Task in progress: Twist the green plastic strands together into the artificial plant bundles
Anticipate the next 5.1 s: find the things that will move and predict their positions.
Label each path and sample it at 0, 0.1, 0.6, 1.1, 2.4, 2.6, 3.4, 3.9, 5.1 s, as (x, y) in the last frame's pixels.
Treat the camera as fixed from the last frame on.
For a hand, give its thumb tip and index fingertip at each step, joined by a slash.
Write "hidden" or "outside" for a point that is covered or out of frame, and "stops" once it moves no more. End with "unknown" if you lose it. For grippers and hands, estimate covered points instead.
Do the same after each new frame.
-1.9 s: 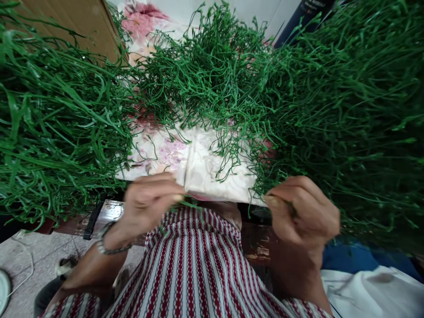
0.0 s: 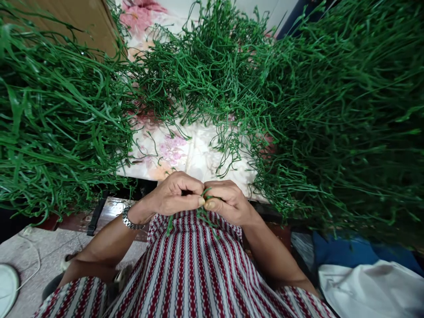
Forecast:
bunch of green plastic strands: (203, 205) (202, 204) (202, 187) (200, 188) (202, 184) (203, 187) (210, 187) (216, 181) (201, 183)
left hand: (206, 199)/(185, 203) (206, 199)/(186, 203) (208, 180)/(198, 189) (206, 167)/(203, 175) (206, 149)/(202, 159) (204, 152)/(202, 160) (225, 155)/(219, 167) (214, 186)/(211, 179) (202, 182)/(203, 185)
right hand: (204, 205)/(211, 210) (205, 202)/(209, 210) (224, 175)/(217, 179) (203, 183)/(206, 185) (271, 177)/(264, 179) (312, 173)/(319, 167) (222, 197)/(221, 189) (220, 182)/(215, 181) (208, 186)/(205, 177)

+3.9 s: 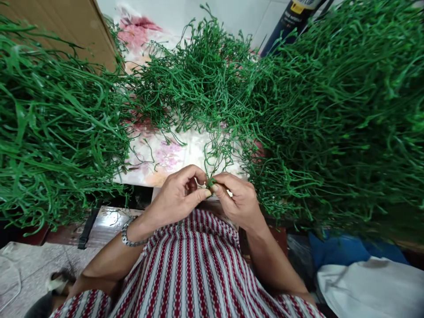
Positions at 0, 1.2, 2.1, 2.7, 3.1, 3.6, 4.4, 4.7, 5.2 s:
bunch of green plastic strands: (209, 184) (196, 187) (196, 181) (192, 181) (180, 182) (187, 178) (190, 186) (190, 203) (161, 210)
left hand: (208, 188)/(205, 182) (197, 185)/(198, 188) (191, 182)/(190, 187) (199, 183)/(198, 183) (189, 172)/(189, 175) (197, 166)/(196, 171) (184, 181)/(192, 189) (178, 194)/(179, 203) (179, 199)/(178, 211)
right hand: (213, 185)/(209, 184) (202, 189)/(200, 181) (204, 182)/(204, 187) (202, 182)/(203, 189) (211, 183)/(209, 193) (193, 172)/(191, 162) (193, 185)/(201, 194) (201, 199)/(204, 206) (209, 211)/(217, 223)

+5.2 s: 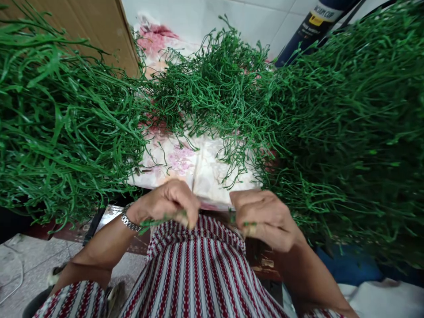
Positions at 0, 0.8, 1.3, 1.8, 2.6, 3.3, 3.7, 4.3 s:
bunch of green plastic strands: (179, 217) (199, 178) (206, 166) (208, 163) (208, 172) (194, 185) (203, 170) (196, 183)
left hand: (197, 208)/(196, 220) (205, 156)/(201, 155) (208, 152)/(204, 151) (212, 157)/(205, 154) (208, 171)/(201, 174) (200, 174)/(189, 181) (210, 160)/(194, 169) (210, 168)/(191, 176)
right hand: (229, 223)/(237, 235) (200, 173)/(203, 175) (208, 156)/(209, 156) (210, 158)/(210, 160) (207, 165)/(212, 171) (214, 169)/(218, 179) (209, 151)/(208, 161) (207, 172)/(209, 176)

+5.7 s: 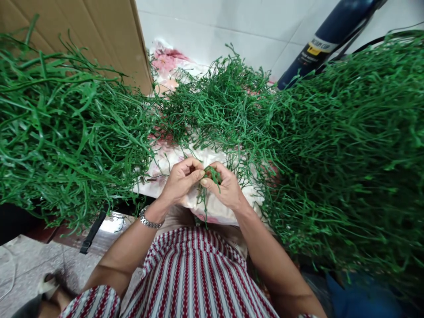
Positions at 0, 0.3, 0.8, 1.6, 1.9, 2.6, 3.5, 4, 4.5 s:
bunch of green plastic strands: (205, 181) (204, 182) (199, 183) (196, 181) (198, 182) (195, 193) hidden hidden hidden
left hand: (207, 172)/(201, 173) (204, 170)/(199, 173) (203, 170)/(198, 172) (202, 167)/(198, 170) (203, 165)/(198, 168) (198, 168)/(192, 175) unknown
right hand: (201, 179)/(208, 177) (202, 180)/(209, 180) (201, 179)/(205, 181) (202, 177)/(202, 177) (202, 177)/(203, 178) (201, 189)/(199, 193) (278, 196)/(293, 180) (313, 198)/(315, 184) (249, 171)/(249, 173)

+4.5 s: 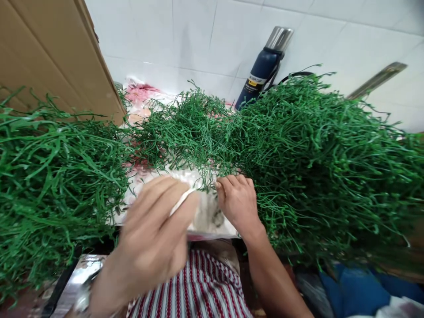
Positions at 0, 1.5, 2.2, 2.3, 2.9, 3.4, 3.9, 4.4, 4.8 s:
bunch of green plastic strands: (211, 180) (188, 203) (186, 209) (184, 213) (187, 230) (187, 237) (187, 238) (185, 239) (183, 269)
left hand: (174, 232)/(190, 219) (167, 234)/(180, 227) (173, 228)/(181, 215) (179, 219)/(184, 212) (184, 224)/(187, 228) (186, 227)/(188, 232) (187, 232)/(189, 237) (183, 233)/(180, 239) (186, 261)/(177, 266)
right hand: (215, 183)/(217, 184) (203, 197)/(195, 182) (192, 208)/(194, 185) (188, 217)/(190, 193) (188, 233)/(177, 212) (190, 230)/(188, 225) (193, 232)/(192, 233) (196, 230)/(195, 234) (200, 260)/(204, 268)

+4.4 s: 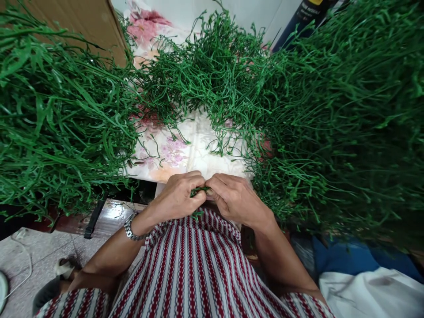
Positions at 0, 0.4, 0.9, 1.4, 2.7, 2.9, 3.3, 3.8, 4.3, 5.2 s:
bunch of green plastic strands: (199, 196) (198, 221) (202, 197) (200, 201) (204, 184) (201, 192) (193, 196) (194, 194) (188, 190) (199, 190)
left hand: (198, 190)/(194, 195) (201, 215)/(191, 217) (211, 182)/(201, 189) (209, 190)/(199, 197) (205, 172)/(206, 175) (208, 177)/(205, 176) (206, 188)/(196, 189) (206, 182)/(197, 189) (203, 176)/(197, 183) (203, 175)/(186, 182)
right hand: (212, 190)/(210, 193) (217, 215)/(219, 223) (201, 191)/(211, 194) (204, 197)/(215, 203) (203, 181)/(203, 177) (204, 183)/(207, 182) (201, 190)/(203, 191) (204, 181)/(206, 187) (216, 164)/(214, 173) (204, 181)/(205, 186)

